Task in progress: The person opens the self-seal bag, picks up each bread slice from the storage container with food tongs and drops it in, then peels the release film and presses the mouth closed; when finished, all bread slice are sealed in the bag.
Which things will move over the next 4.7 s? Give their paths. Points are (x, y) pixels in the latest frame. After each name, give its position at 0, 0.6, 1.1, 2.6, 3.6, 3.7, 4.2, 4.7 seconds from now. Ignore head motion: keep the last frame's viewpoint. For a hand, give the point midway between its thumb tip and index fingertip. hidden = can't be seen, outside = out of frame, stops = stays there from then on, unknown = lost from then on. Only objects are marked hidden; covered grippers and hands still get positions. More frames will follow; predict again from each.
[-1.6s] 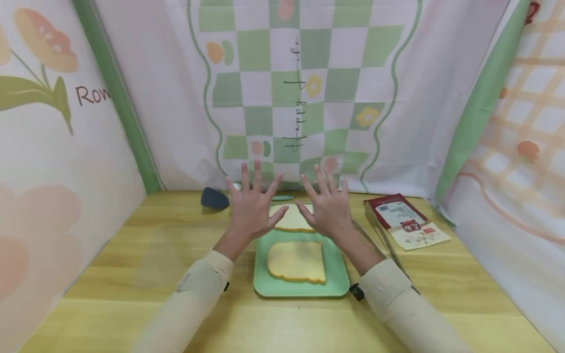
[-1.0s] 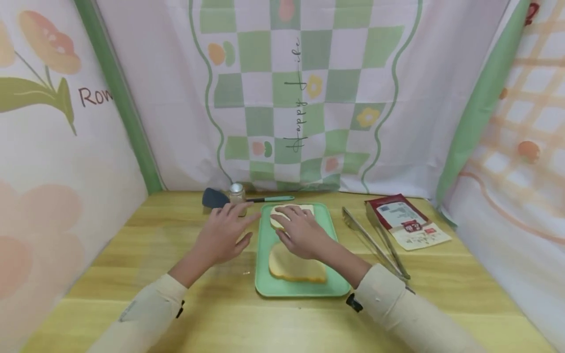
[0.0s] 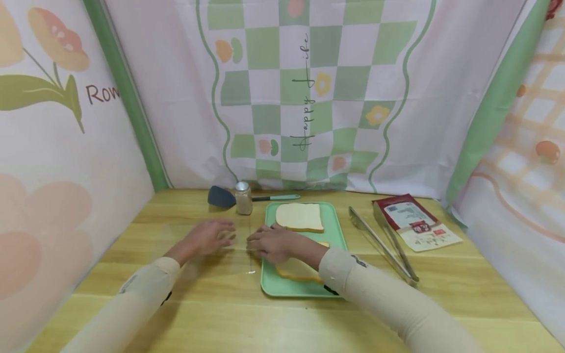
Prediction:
left hand: (246, 236) (245, 246) (244, 248) (208, 248) (201, 239) (200, 238) (197, 235) (199, 233)
right hand: (263, 251) (264, 255) (263, 257) (264, 258) (264, 258) (264, 258) (264, 259) (265, 266)

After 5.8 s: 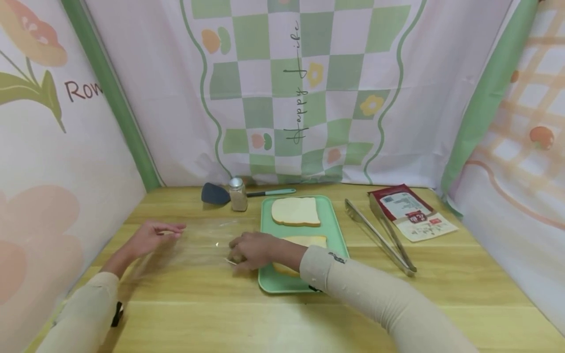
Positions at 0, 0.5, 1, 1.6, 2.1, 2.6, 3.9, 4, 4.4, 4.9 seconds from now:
metal food tongs: (383, 235) (383, 235) (383, 235) (383, 235) (383, 235) (382, 235) (384, 237) (386, 244) (388, 261) (386, 261)
right hand: (244, 267) (247, 260) (266, 245) (335, 225) (375, 220) (383, 224) (383, 239) (383, 244) (386, 256) (386, 249)

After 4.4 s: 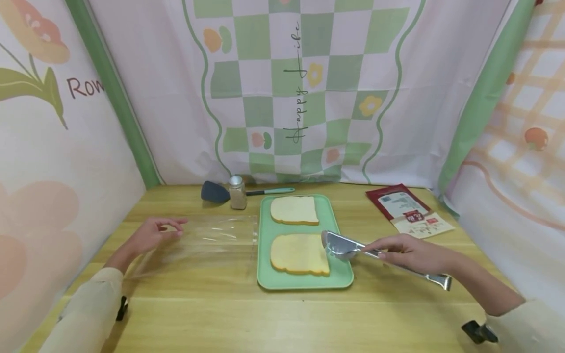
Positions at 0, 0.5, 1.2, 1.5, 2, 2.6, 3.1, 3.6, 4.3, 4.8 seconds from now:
metal food tongs: (385, 259) (384, 258) (381, 256) (379, 257) (379, 256) (365, 252) (365, 257) (370, 258) (352, 253) (333, 254)
yellowish bread slice: (299, 254) (299, 254) (299, 254) (299, 254) (299, 254) (289, 253) (289, 252) (291, 246) (276, 235) (261, 239)
right hand: (383, 253) (384, 247) (383, 243) (383, 251) (380, 247) (365, 245) (365, 248) (372, 249) (360, 246) (342, 249)

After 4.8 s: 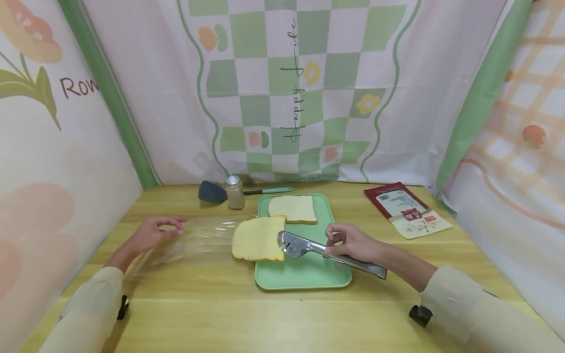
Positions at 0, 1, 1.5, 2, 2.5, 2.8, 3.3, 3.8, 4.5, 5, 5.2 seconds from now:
metal food tongs: (331, 254) (300, 249) (291, 247) (283, 248) (276, 248) (272, 246) (267, 246) (267, 247) (268, 249) (270, 246) (272, 247)
yellowish bread slice: (259, 239) (234, 238) (225, 238) (216, 238) (212, 240) (208, 239) (203, 241) (202, 242) (204, 247) stops
right hand: (340, 248) (308, 243) (300, 242) (292, 242) (287, 241) (283, 239) (277, 240) (277, 241) (278, 243) (280, 239) (283, 240)

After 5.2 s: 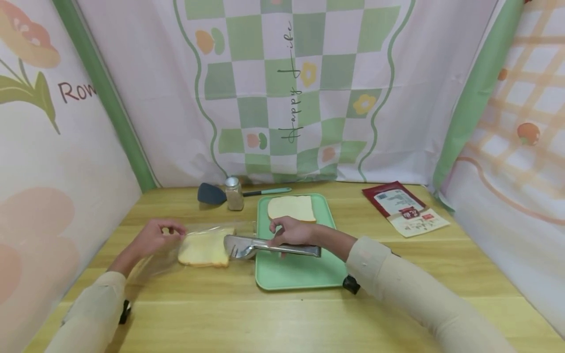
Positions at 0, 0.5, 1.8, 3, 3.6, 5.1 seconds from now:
metal food tongs: (272, 247) (297, 243) (369, 222) (356, 218) (346, 216) (344, 216)
pale bread slice: (291, 208) (291, 208) (291, 208) (291, 208) (285, 209) (281, 214)
right hand: (282, 240) (306, 237) (376, 216) (361, 213) (353, 211) (349, 211)

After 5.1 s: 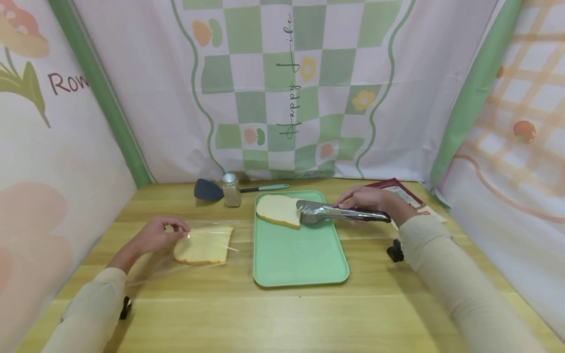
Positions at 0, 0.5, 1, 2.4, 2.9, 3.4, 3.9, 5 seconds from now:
metal food tongs: (343, 213) (334, 213) (331, 214) (346, 243) (331, 245) (316, 253) (309, 254) (289, 260)
pale bread slice: (279, 211) (280, 206) (280, 206) (277, 231) (264, 239) (253, 241) (244, 239) (226, 244)
right hand: (347, 209) (339, 206) (337, 208) (352, 235) (337, 239) (324, 245) (319, 245) (300, 253)

